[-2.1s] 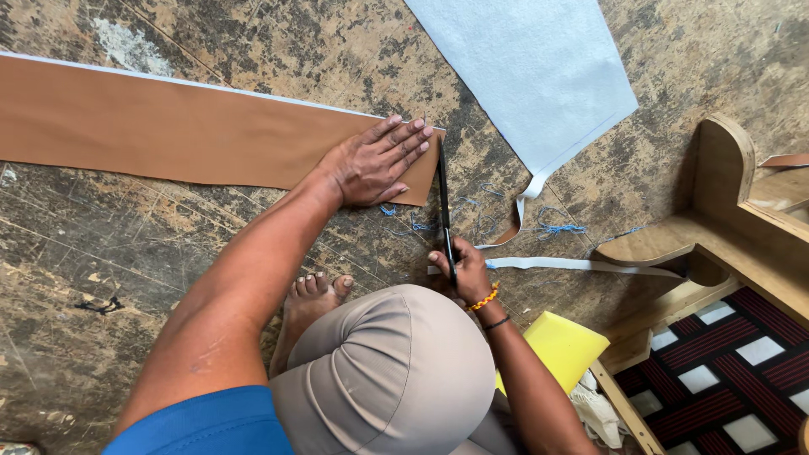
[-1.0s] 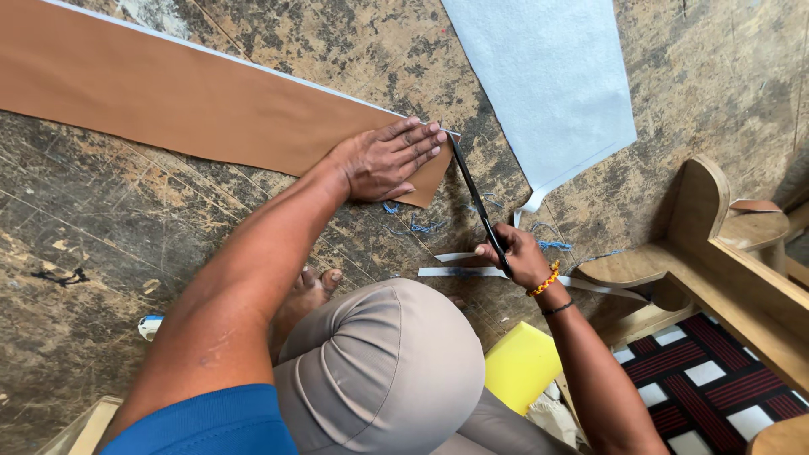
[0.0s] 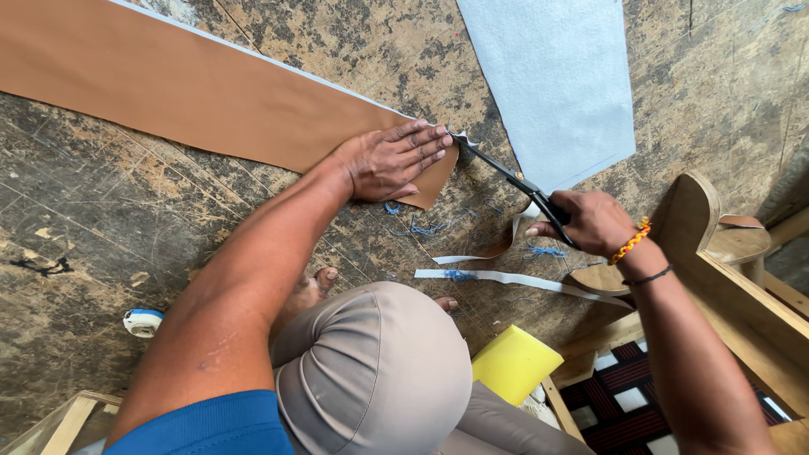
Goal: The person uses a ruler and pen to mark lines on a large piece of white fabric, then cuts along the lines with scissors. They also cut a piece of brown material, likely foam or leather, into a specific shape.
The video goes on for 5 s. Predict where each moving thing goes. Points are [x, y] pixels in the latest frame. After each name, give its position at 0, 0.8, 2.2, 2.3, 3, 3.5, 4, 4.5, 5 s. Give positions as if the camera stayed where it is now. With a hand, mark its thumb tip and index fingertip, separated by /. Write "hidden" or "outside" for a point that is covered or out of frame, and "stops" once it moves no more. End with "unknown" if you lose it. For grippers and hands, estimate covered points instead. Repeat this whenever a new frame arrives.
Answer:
black tailor's scissors: [521, 186] [575, 182] [484, 229] [482, 239] [492, 216] [482, 213] [455, 252] [369, 253] [372, 250]
brown leather strip: [202, 97] [184, 83] [205, 95] [205, 95] [211, 95] [211, 95] [231, 102] stops
left hand: [415, 189]/[439, 147] [416, 182]/[438, 141] [412, 200]/[419, 159] [411, 202]/[419, 160] [409, 203]/[417, 159] [407, 203]/[417, 159] [399, 187]/[418, 158] stops
right hand: [531, 232]/[562, 220] [544, 228]/[559, 241] [488, 279]/[510, 266] [489, 289]/[511, 274] [509, 262]/[524, 247] [504, 256]/[507, 229] [458, 301]/[472, 288] [349, 318]/[362, 316] [340, 285]/[354, 288]

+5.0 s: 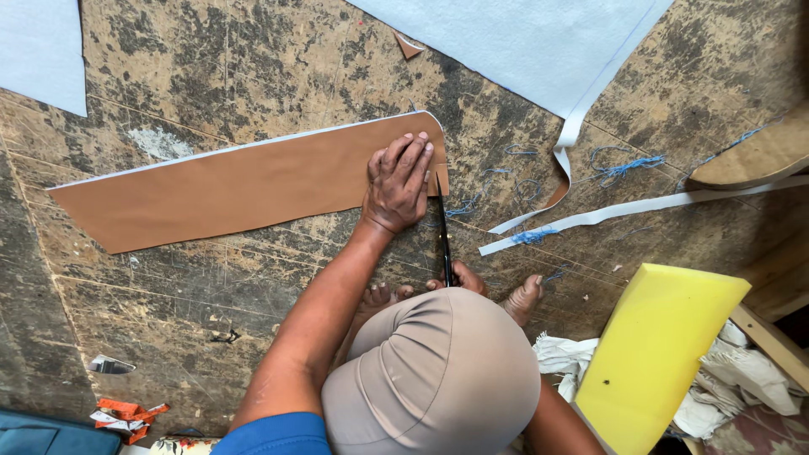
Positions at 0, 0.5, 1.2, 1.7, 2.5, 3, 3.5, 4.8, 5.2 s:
black tailor's scissors: [445, 240] [446, 236] [448, 234] [531, 205] [532, 86] [535, 42] [496, 18] [576, 49] [523, 25]
brown leather strip: [255, 185] [252, 186] [251, 185] [248, 183] [245, 180] [281, 159] [288, 149] [275, 151] [279, 191]
left hand: [424, 174]/[427, 143] [428, 174]/[428, 142] [428, 172]/[428, 142] [440, 176]/[447, 154] [457, 195]/[457, 191] [254, 194]/[244, 204] [204, 175]/[214, 201] [433, 166]/[433, 155] [364, 299]/[376, 287]
right hand: [427, 283]/[443, 282] [429, 280]/[442, 284] [430, 277]/[444, 282] [496, 238]/[510, 248] [496, 152]/[527, 165] [511, 121]/[551, 119] [483, 100]/[523, 103] [539, 116]/[563, 128] [497, 101]/[530, 117]

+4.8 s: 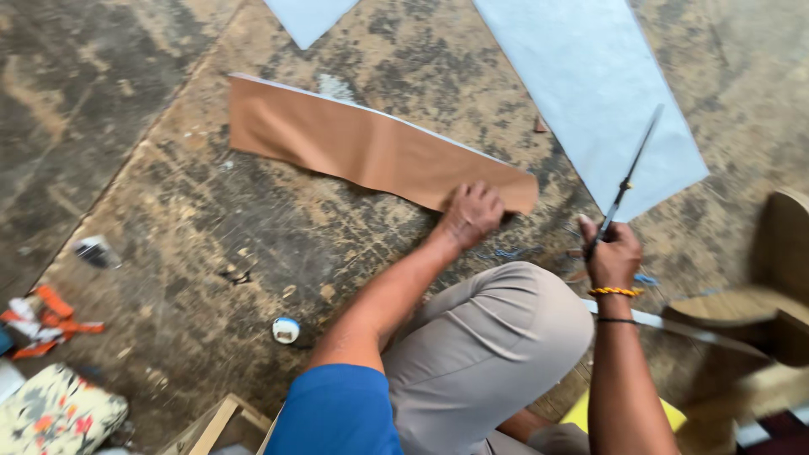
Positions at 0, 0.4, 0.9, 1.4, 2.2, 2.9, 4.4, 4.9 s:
black tailor's scissors: [624, 187] [600, 156] [528, 150] [536, 166] [410, 259] [380, 251] [409, 242] [423, 248]
brown leather strip: [377, 150] [354, 181] [304, 213] [288, 229] [289, 230] [292, 227] [297, 232] [295, 238]
left hand: [489, 220]/[492, 212] [372, 304]/[386, 298] [227, 304]/[239, 293] [377, 194]/[364, 157] [385, 188]/[390, 154] [386, 189]/[392, 157] [401, 188]/[406, 153] [405, 190]/[409, 153]
right hand: [583, 218]/[594, 235] [561, 194]/[577, 216] [500, 191]/[530, 204] [501, 206]/[535, 216] [386, 293]/[400, 303] [349, 277]/[358, 286] [383, 271]/[391, 283] [403, 277]/[416, 286]

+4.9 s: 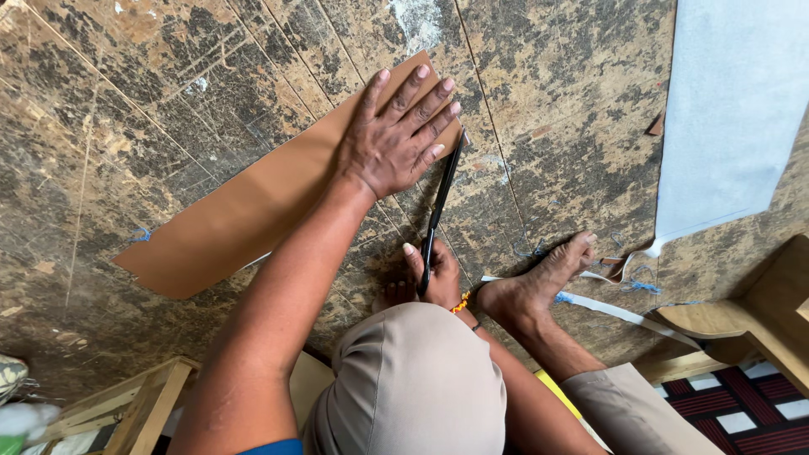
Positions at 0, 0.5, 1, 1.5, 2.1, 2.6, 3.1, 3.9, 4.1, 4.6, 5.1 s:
black tailor's scissors: [436, 217] [449, 208] [477, 210] [488, 207] [490, 199] [564, 167] [552, 155] [543, 149] [543, 149] [535, 147] [542, 152]
left hand: [438, 150]/[454, 101] [443, 148]/[459, 100] [443, 149]/[460, 100] [446, 148]/[460, 97] [447, 147]/[457, 92] [443, 150]/[459, 100] [371, 78]/[357, 40] [385, 79]/[375, 68] [379, 78]/[373, 73] [382, 104]/[382, 94] [391, 72]/[373, 31]
right hand: [409, 248]/[421, 259] [424, 246]/[438, 259] [462, 255]/[483, 262] [477, 254]/[502, 256] [479, 248]/[508, 251] [525, 204]/[540, 222] [510, 204]/[550, 205] [510, 202]/[539, 203] [508, 198]/[536, 205] [511, 201]/[532, 200] [509, 202]/[538, 209]

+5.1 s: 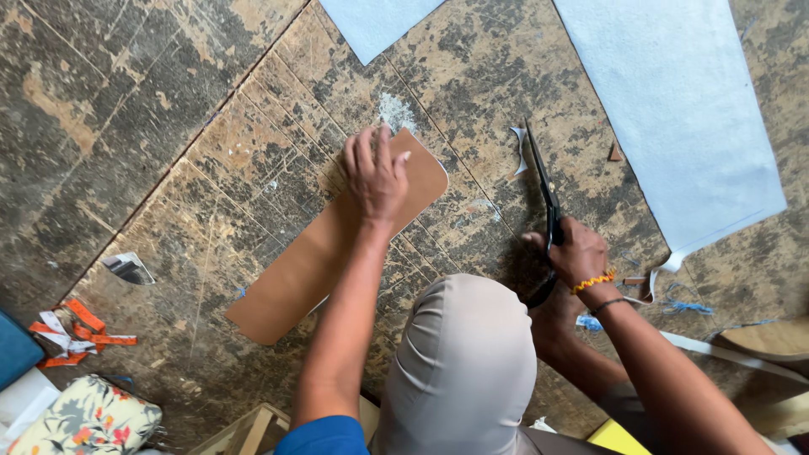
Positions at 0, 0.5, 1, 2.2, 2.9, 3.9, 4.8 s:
black tailor's scissors: [549, 192] [511, 238] [504, 203] [496, 186] [488, 177] [546, 171] [488, 230]
brown leather strip: [331, 244] [334, 246] [329, 254] [326, 259] [326, 260] [331, 254] [331, 247]
left hand: [405, 154]/[388, 130] [437, 184]/[414, 148] [445, 180]/[423, 143] [447, 179]/[426, 141] [447, 180]/[427, 141] [444, 180]/[425, 143] [421, 192]/[396, 157]
right hand: [528, 240]/[560, 242] [521, 282]/[542, 272] [509, 246]/[533, 237] [502, 232]/[535, 221] [495, 224]/[528, 211] [538, 221]/[574, 209] [497, 276]/[522, 262]

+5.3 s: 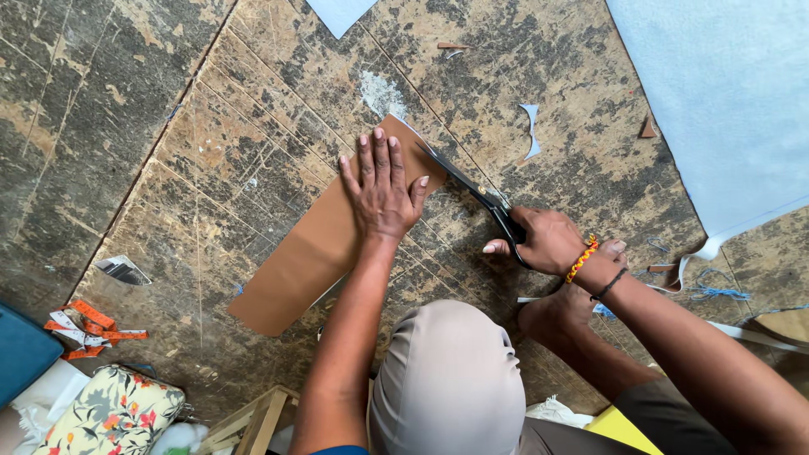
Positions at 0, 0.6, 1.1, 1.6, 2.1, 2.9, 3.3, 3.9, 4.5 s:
black tailor's scissors: [484, 198] [485, 191] [482, 188] [487, 185] [478, 176] [478, 169] [473, 165] [568, 98] [639, 29]
brown leather strip: [325, 238] [329, 235] [331, 236] [330, 238] [330, 238] [331, 238] [331, 239] [331, 238] [343, 228]
left hand: [422, 175]/[391, 135] [428, 173]/[398, 133] [431, 175]/[400, 135] [434, 173]/[401, 135] [436, 174]/[402, 134] [437, 172]/[404, 131] [437, 173]/[405, 133] [436, 169]/[408, 127] [453, 109]/[455, 71]
right hand: [487, 250]/[520, 231] [494, 245]/[521, 229] [484, 238]/[515, 218] [491, 233]/[522, 218] [483, 229]/[515, 206] [487, 223]/[524, 203] [483, 215]/[514, 199] [540, 153]/[574, 150] [623, 117]/[653, 102]

